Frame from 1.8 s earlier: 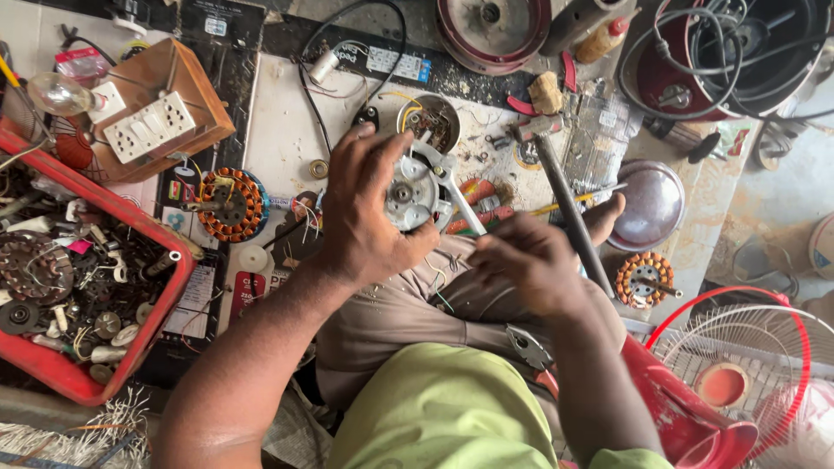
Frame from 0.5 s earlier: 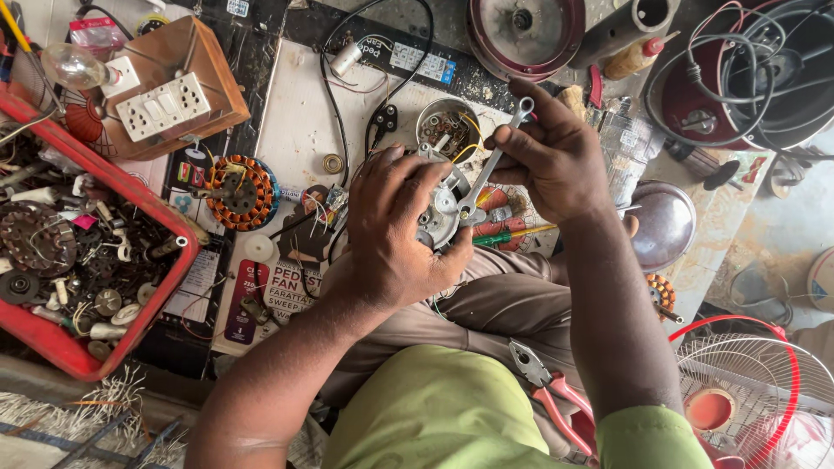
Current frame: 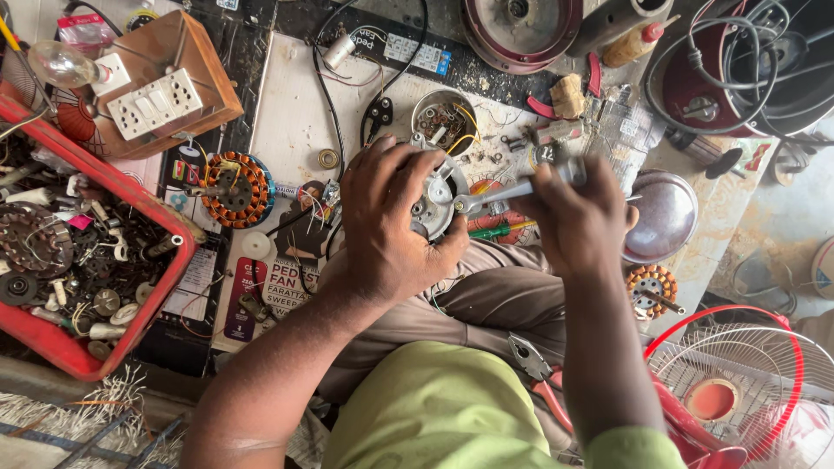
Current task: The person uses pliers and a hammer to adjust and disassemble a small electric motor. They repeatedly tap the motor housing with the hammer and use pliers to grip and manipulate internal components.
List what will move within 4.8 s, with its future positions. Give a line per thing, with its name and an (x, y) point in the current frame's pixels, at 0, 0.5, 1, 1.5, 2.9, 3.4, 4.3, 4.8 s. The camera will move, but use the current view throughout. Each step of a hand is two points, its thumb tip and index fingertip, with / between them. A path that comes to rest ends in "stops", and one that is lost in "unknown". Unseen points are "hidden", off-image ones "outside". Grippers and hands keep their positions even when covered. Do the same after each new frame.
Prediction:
silver combination wrench: (516, 190) (449, 316) (533, 186) (510, 194) (498, 201) (502, 216) (505, 167) (504, 178)
left hand: (457, 219)/(438, 149) (449, 260)/(437, 148) (465, 244)/(436, 157) (453, 253)/(448, 170) (441, 257)/(455, 174) (444, 255)/(455, 173) (459, 261)/(434, 168) (453, 256)/(431, 167)
right hand: (544, 175)/(551, 167) (466, 341)/(456, 339) (555, 197)/(535, 186) (515, 184)/(518, 181) (507, 200)/(501, 188) (512, 215)/(512, 216) (505, 164)/(541, 101) (499, 175)/(538, 121)

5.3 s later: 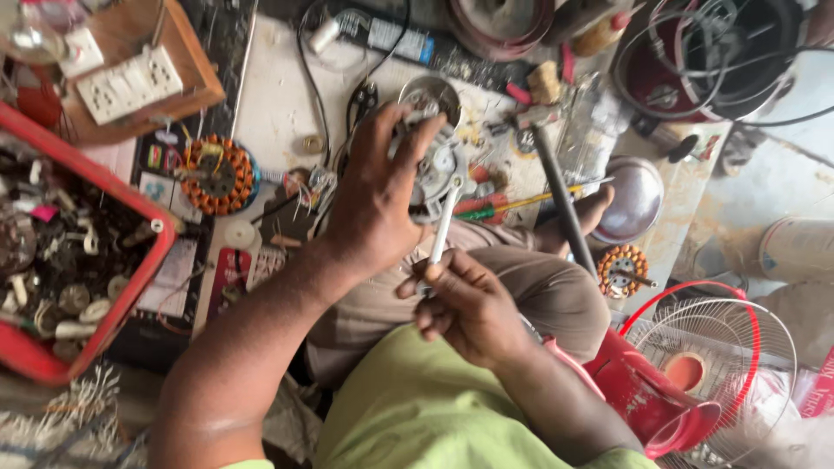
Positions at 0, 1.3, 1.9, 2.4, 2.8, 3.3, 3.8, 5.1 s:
silver combination wrench: (439, 241) (435, 236) (505, 182) (496, 180) (434, 240) (497, 205) (490, 198) (485, 191)
left hand: (440, 214)/(438, 116) (422, 204)/(440, 118) (416, 206)/(443, 123) (417, 202)/(442, 122) (426, 199)/(441, 122) (429, 206)/(445, 125) (442, 211)/(444, 121) (467, 165)/(445, 117)
right hand: (446, 270)/(434, 278) (441, 245)/(424, 250) (519, 184)/(510, 180) (507, 178)/(516, 181) (444, 230)/(426, 244) (507, 208)/(495, 197) (493, 199)/(497, 209) (495, 191)/(504, 182)

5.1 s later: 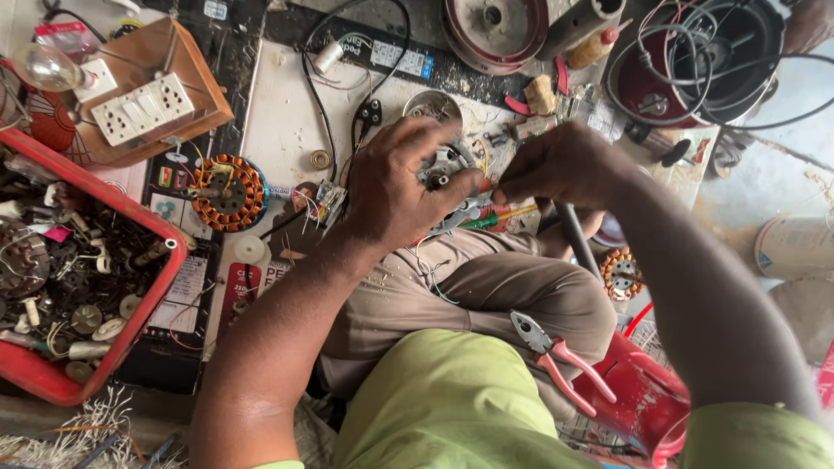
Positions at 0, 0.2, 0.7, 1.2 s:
silver combination wrench: (493, 199) (487, 199) (473, 234) (431, 249)
left hand: (478, 175)/(456, 131) (482, 172)/(451, 146) stops
right hand: (502, 200)/(511, 191) (493, 198)/(506, 205) (481, 230)/(465, 267) (412, 242)/(402, 245)

